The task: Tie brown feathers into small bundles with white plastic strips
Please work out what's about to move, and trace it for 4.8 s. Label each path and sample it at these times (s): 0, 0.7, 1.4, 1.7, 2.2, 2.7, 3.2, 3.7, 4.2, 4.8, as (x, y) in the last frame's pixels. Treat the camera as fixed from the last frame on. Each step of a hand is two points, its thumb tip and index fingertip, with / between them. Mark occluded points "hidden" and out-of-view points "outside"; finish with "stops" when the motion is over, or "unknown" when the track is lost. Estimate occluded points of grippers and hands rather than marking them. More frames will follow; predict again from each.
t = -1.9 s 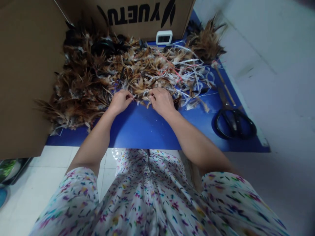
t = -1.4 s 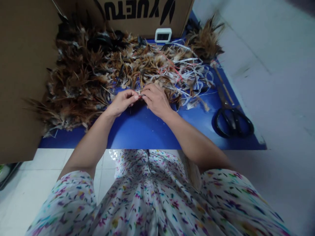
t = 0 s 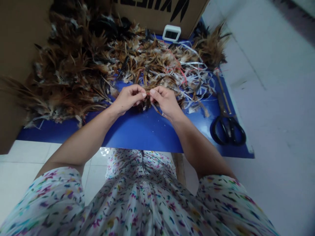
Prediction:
left hand: (150, 95)/(144, 96) (146, 95)/(143, 96) (148, 96)/(145, 96) (146, 96)/(144, 97) (148, 95)/(144, 98) (142, 91)/(139, 93) (138, 86)/(135, 88) (136, 86)/(133, 88) (148, 95)/(150, 86) (141, 93)/(143, 94)
right hand: (149, 89)/(152, 97) (148, 96)/(147, 90) (149, 94)/(148, 96) (150, 95)/(148, 96) (149, 97)/(147, 98) (151, 96)/(149, 97) (156, 93)/(154, 93) (157, 93)/(155, 94) (152, 95)/(150, 97) (156, 92)/(154, 94)

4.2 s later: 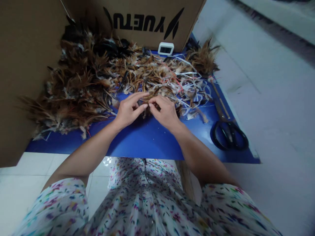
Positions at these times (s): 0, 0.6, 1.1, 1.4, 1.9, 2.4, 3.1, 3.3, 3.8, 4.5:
slim brown feather tuft: (148, 100) (147, 102) (148, 100) (154, 97) (214, 82) hidden hidden hidden hidden hidden
dark brown feather bundle: hidden hidden hidden hidden hidden hidden hidden (128, 87) (152, 92) (155, 90)
left hand: (147, 105)/(148, 97) (140, 103)/(143, 104) (139, 101)/(142, 102) (139, 101)/(141, 101) (141, 107)/(139, 99) (142, 116)/(141, 95) (137, 106)/(138, 92) (129, 96)/(128, 88) (156, 102)/(152, 106) (159, 100)/(153, 104)
right hand: (151, 104)/(149, 106) (154, 102)/(152, 104) (154, 100)/(153, 103) (166, 92)/(164, 95) (220, 86)/(216, 85) (207, 91)/(204, 87) (161, 96)/(159, 98) (165, 95)/(164, 95) (152, 106)/(157, 106) (157, 101)/(158, 104)

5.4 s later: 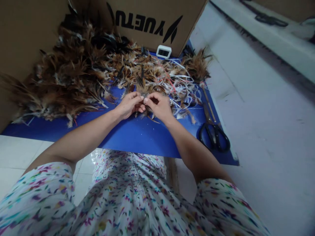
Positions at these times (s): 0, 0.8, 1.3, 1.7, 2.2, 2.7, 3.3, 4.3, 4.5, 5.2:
dark brown feather bundle: (143, 87) (116, 57) (56, 48) hidden hidden hidden hidden hidden hidden hidden
golden brown feather bundle: hidden hidden hidden hidden (146, 105) (151, 89) (151, 91) (131, 67) (130, 67) (141, 79)
left hand: (146, 97)/(141, 98) (124, 75)/(114, 72) (71, 71)/(70, 67) (101, 75)/(101, 75) (137, 113)/(135, 114) (142, 99)/(138, 96) (148, 106)/(147, 105) (134, 87)/(128, 85) (133, 85)/(126, 82) (140, 93)/(137, 94)
right hand: (144, 99)/(146, 101) (142, 109)/(142, 102) (154, 99)/(150, 96) (157, 94)/(157, 92) (159, 93)/(161, 90) (160, 93)/(165, 85) (156, 92)/(159, 84) (159, 95)/(158, 96) (150, 103)/(150, 104) (155, 92)/(157, 94)

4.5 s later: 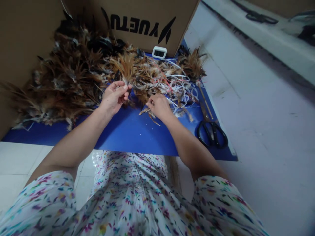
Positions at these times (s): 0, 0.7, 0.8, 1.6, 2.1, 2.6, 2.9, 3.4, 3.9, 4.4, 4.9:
golden brown feather bundle: (127, 69) (138, 80) (140, 81) (144, 84) (87, 43) (60, 57) hidden hidden hidden hidden hidden
golden brown feather bundle: hidden hidden hidden hidden hidden hidden hidden (137, 87) (135, 86) (126, 79) (139, 81)
left hand: (130, 87)/(123, 84) (138, 94)/(134, 95) (142, 96)/(137, 98) (142, 99)/(137, 99) (86, 64)/(85, 63) (85, 73)/(81, 67) (129, 102)/(124, 98) (127, 94)/(128, 96) (139, 94)/(135, 99) (126, 86)/(121, 89) (135, 91)/(132, 90)
right hand: (148, 103)/(148, 104) (152, 93)/(154, 94) (151, 94)/(154, 95) (144, 99)/(147, 98) (144, 104)/(144, 102) (146, 102)/(145, 101) (138, 101)/(142, 101) (147, 93)/(149, 93) (136, 98)/(140, 99) (152, 94)/(152, 94) (149, 98)/(145, 94)

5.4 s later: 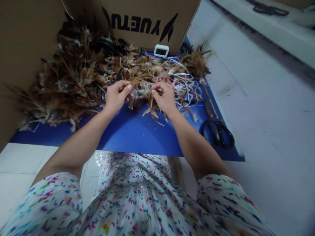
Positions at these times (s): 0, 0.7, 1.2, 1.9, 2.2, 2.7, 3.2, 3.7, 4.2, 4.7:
golden brown feather bundle: (140, 80) (145, 88) (143, 95) (139, 85) (148, 92) (150, 90) (120, 65) (65, 62) hidden hidden
left hand: (134, 84)/(132, 87) (140, 91)/(135, 92) (140, 92)/(133, 93) (128, 89)/(127, 89) (137, 94)/(135, 93) (142, 95)/(139, 102) (120, 75)/(117, 82) (77, 74)/(75, 70) (64, 68)/(60, 63) (87, 67)/(89, 64)
right hand: (152, 91)/(151, 92) (147, 96)/(143, 96) (134, 108)/(137, 95) (150, 95)/(149, 97) (139, 96)/(139, 94) (145, 87)/(148, 97) (152, 89)/(152, 89) (131, 116)/(127, 108) (148, 95)/(146, 96) (150, 85)/(147, 85)

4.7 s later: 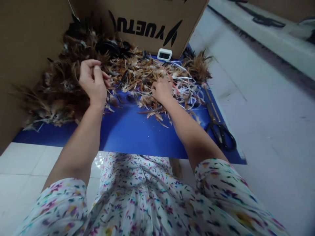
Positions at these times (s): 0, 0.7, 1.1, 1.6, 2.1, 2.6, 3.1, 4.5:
small brown and white feather bunch: hidden (161, 89) (154, 99) (152, 98) (153, 99) (155, 98) (154, 99) (168, 88)
white plastic strip: hidden hidden hidden hidden (148, 101) (148, 102) (149, 100) (118, 89)
left hand: (95, 68)/(98, 65) (139, 93)/(141, 91) (150, 104)/(152, 98) (146, 100)/(146, 98) (149, 102)/(147, 101) (150, 101)/(145, 100) (151, 100)/(146, 100) (113, 78)/(108, 73)
right hand: (154, 87)/(151, 87) (159, 80)/(160, 84) (146, 95)/(152, 100) (152, 100)/(155, 97) (150, 104)/(154, 95) (154, 98)/(159, 91) (152, 100)/(157, 93) (169, 86)/(174, 85)

